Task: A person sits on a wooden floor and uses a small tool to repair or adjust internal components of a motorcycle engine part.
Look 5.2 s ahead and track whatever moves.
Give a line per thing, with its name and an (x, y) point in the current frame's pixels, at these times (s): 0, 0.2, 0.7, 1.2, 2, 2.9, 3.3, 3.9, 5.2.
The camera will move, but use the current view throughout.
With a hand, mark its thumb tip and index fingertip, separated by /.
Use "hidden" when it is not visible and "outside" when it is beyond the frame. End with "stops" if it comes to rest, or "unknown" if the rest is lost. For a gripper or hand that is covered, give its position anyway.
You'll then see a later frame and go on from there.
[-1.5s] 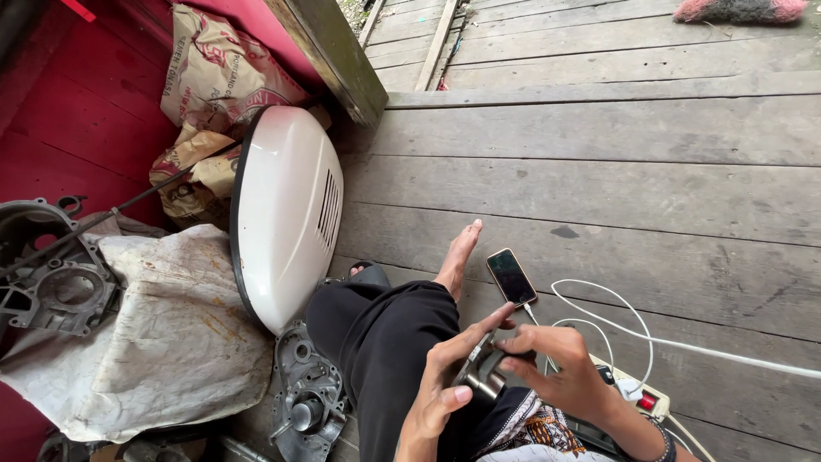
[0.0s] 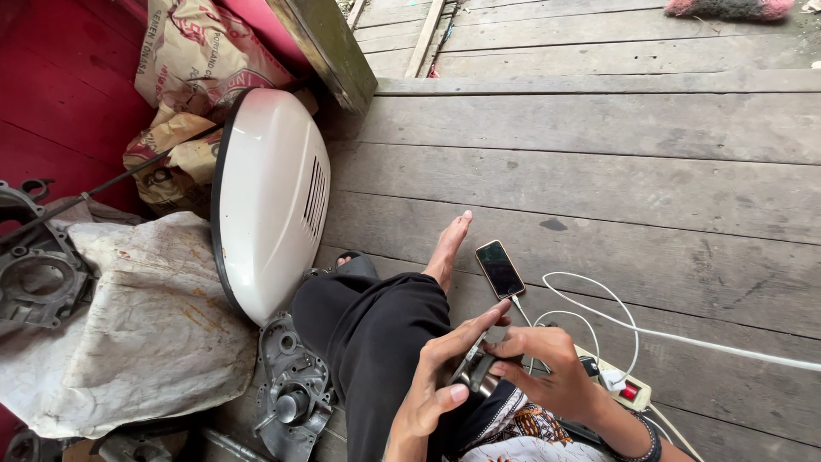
small dark sandpaper piece: (486, 368) (496, 343) (494, 360) (493, 372) (496, 377) (497, 367) (498, 365) (499, 366) (501, 380)
left hand: (465, 397)/(504, 316) (466, 392)/(502, 308) (468, 397)/(502, 315) (474, 400)/(508, 323) (474, 405)/(513, 325) (474, 402)/(508, 318) (475, 401)/(509, 317) (474, 403)/(510, 321) (481, 407)/(516, 324)
right hand: (492, 373)/(498, 361) (499, 357)/(504, 344) (497, 370)/(502, 358) (499, 379)/(510, 366) (500, 387)/(511, 372) (499, 375)/(509, 363) (501, 373)/(509, 359) (502, 378)/(513, 364) (507, 386)/(516, 371)

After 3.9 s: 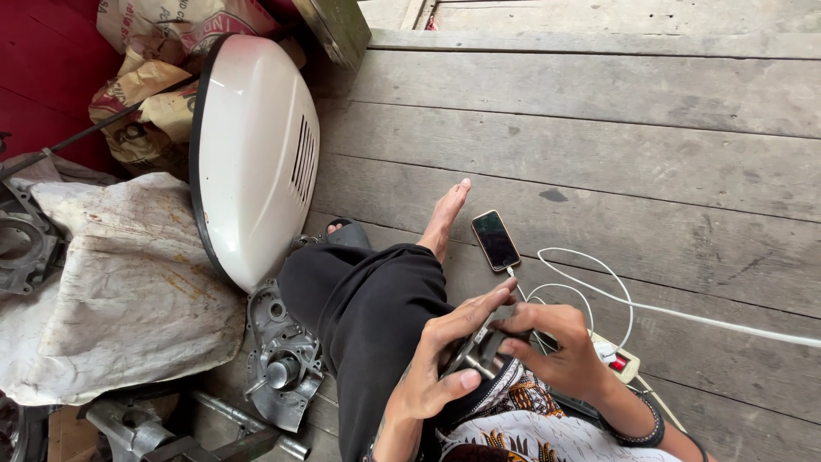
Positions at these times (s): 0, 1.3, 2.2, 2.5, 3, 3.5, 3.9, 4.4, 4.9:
small dark sandpaper piece: (495, 341) (497, 355) (497, 354) (500, 356) (501, 354) (509, 333) (507, 338) (512, 337) (517, 333)
right hand: (498, 353)/(510, 339) (503, 361)/(513, 346) (503, 357)/(513, 342) (505, 360)/(513, 345) (507, 358)/(515, 342) (505, 348)/(511, 333) (506, 349)/(513, 332) (513, 344)/(520, 326) (521, 338)/(527, 323)

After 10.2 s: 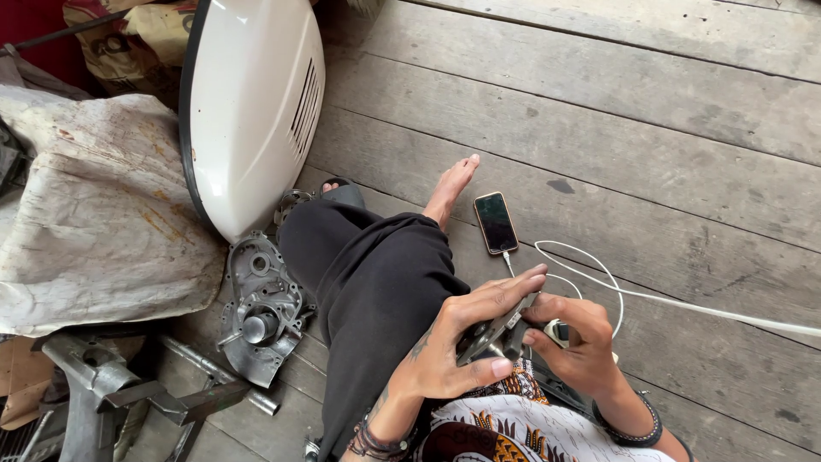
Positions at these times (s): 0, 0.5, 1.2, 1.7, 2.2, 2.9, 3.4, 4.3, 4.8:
small dark sandpaper piece: (517, 335) (517, 338) (520, 321) (520, 326) (521, 327) (525, 315) (531, 309) (538, 308) (535, 317)
left hand: (510, 370)/(541, 282) (510, 371)/(543, 285) (508, 366)/(536, 275) (510, 368)/(539, 279) (513, 367)/(540, 278) (508, 364)/(535, 272) (505, 357)/(532, 271) (497, 355)/(528, 268) (499, 358)/(533, 270)
right hand: (520, 340)/(531, 323) (520, 343)/(532, 329) (521, 327)/(528, 311) (521, 331)/(528, 314) (523, 333)/(529, 314) (526, 321)/(530, 304) (531, 315)/(534, 297) (538, 314)/(543, 298) (536, 321)/(543, 309)

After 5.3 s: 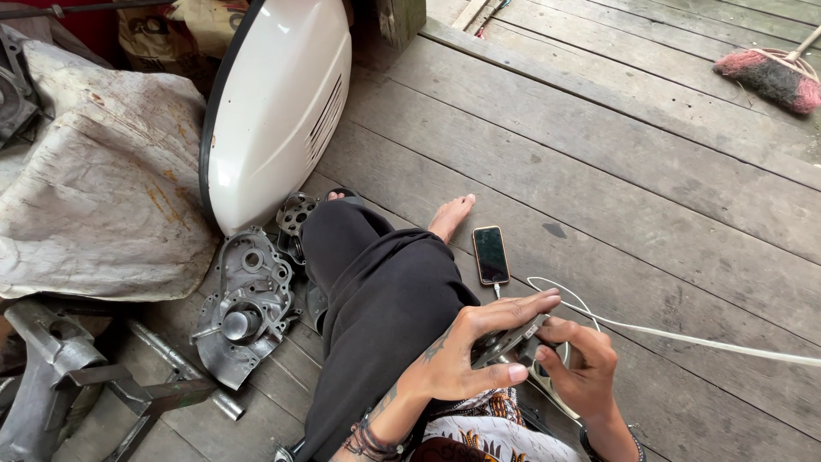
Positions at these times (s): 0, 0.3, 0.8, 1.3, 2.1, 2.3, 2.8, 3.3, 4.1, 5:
small dark sandpaper piece: (532, 348) (537, 347) (549, 340) (542, 345) (541, 337) (534, 343) (535, 345) (533, 347) (534, 350) (544, 344)
right hand: (533, 353)/(540, 342) (539, 349)/(545, 336) (550, 342)/(559, 327) (546, 345)/(552, 331) (542, 342)/(549, 324) (534, 350)/(541, 335) (537, 348)/(544, 334) (533, 351)/(540, 340) (536, 355)/(544, 344) (545, 349)/(554, 331)

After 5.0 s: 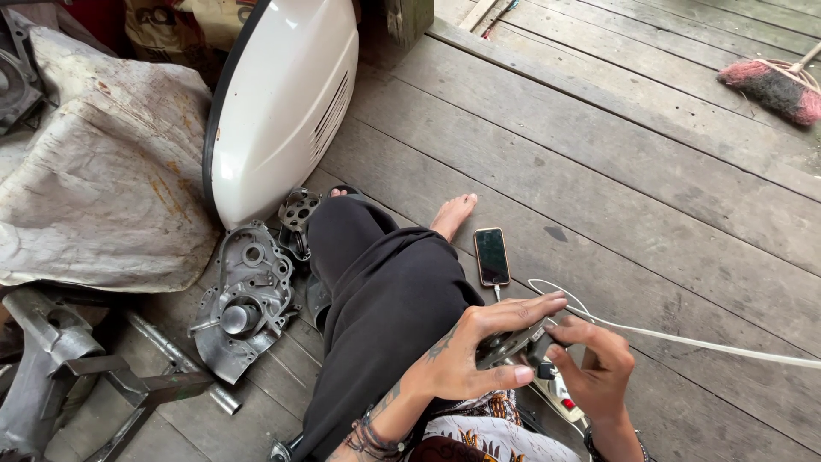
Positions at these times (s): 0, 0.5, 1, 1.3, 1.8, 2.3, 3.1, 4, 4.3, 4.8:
right hand: (545, 351)/(554, 334) (538, 354)/(550, 342) (530, 356)/(545, 354) (533, 355)/(546, 350) (544, 343)/(550, 328) (544, 341)/(549, 328) (547, 339)/(550, 330) (543, 344)/(549, 340) stops

